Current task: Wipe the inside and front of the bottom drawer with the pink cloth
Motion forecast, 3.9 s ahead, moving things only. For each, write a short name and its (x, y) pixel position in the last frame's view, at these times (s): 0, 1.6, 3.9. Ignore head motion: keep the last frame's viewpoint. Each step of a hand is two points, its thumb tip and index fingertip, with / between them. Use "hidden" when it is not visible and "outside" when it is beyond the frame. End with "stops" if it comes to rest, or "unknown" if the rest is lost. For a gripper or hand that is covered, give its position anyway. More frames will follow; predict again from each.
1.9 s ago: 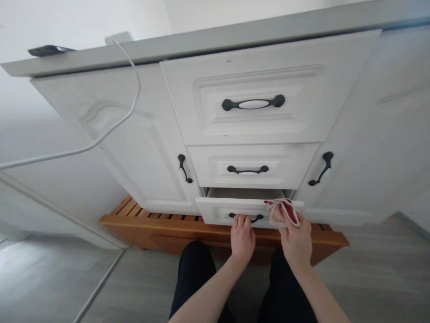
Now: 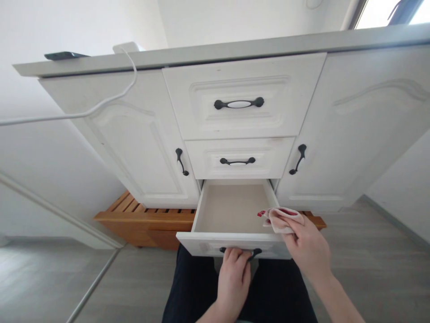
pink cloth: (281, 220) (196, 231) (231, 190)
right hand: (284, 226)/(277, 214) (208, 237)/(192, 243) (231, 192)/(228, 190)

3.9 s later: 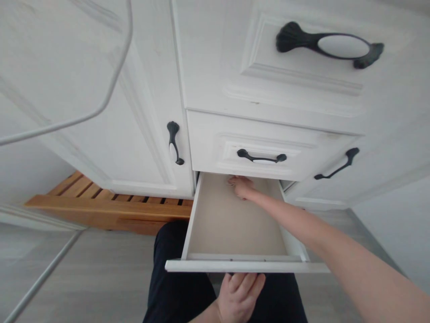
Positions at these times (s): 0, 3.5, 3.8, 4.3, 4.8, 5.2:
pink cloth: (234, 183) (262, 239) (242, 236) (225, 239) (199, 244) (170, 249)
right hand: (234, 186)/(229, 182) (275, 246)/(265, 244) (238, 236)/(234, 225) unknown

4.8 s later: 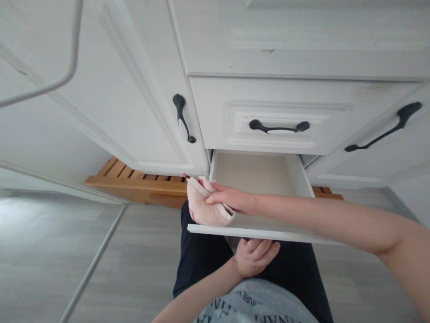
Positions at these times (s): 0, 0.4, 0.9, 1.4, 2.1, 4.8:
pink cloth: (215, 213) (188, 215) (302, 238) (411, 253) (300, 183) (239, 170)
white drawer with black handle: (261, 226) (259, 227) (255, 225) (261, 220) (257, 183) (265, 174)
left hand: (270, 251)/(278, 247) (266, 249)/(277, 248) (264, 249)/(273, 248) (263, 245)/(274, 241) (258, 215)/(267, 197) (238, 229)/(239, 231)

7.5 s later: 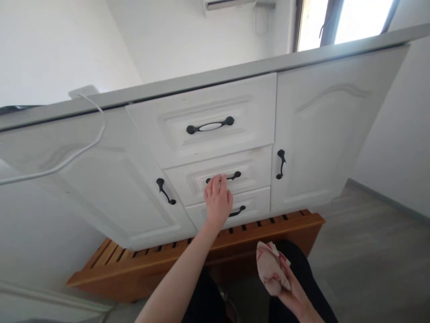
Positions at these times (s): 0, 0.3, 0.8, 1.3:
pink cloth: (271, 267) (270, 260) (281, 259) (288, 307)
white drawer with black handle: (222, 176) (222, 177) (224, 196) (229, 220)
left hand: (226, 191)/(225, 177) (228, 188)/(229, 177) (234, 210)/(236, 200) (242, 262)/(249, 243)
right hand: (277, 259)/(273, 254) (271, 255)/(266, 250) (291, 250)/(272, 246) (297, 310)/(274, 272)

